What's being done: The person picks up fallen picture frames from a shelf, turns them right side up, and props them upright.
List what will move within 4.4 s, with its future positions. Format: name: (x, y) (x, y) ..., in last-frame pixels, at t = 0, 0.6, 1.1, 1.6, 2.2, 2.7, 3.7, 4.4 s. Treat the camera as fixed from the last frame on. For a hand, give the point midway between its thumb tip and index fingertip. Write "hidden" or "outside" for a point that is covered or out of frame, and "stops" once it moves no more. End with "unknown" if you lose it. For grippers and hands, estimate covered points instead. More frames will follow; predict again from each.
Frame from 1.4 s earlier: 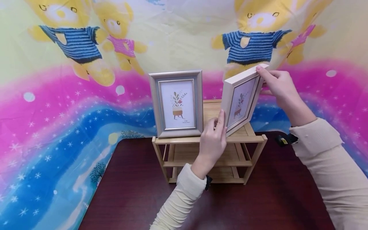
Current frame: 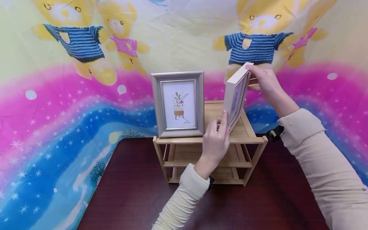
left hand: (230, 119) (233, 119) (232, 119) (230, 119) (230, 119) (232, 120) (241, 120) (235, 119)
right hand: (248, 69) (251, 64) (250, 64) (247, 70) (244, 80) (242, 82) (244, 86) (242, 87)

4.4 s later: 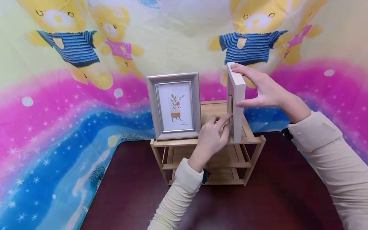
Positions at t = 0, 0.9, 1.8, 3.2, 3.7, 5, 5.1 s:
left hand: (232, 120) (219, 119) (225, 123) (230, 122) (229, 120) (225, 117) (225, 116)
right hand: (236, 87) (228, 89) (228, 91) (230, 74) (232, 75) (245, 68) (246, 68)

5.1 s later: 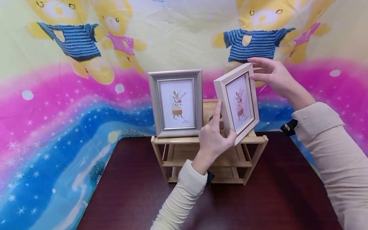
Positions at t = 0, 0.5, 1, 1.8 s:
left hand: (229, 116) (224, 113) (220, 113) (224, 123)
right hand: (251, 66) (255, 68) (259, 69) (260, 70)

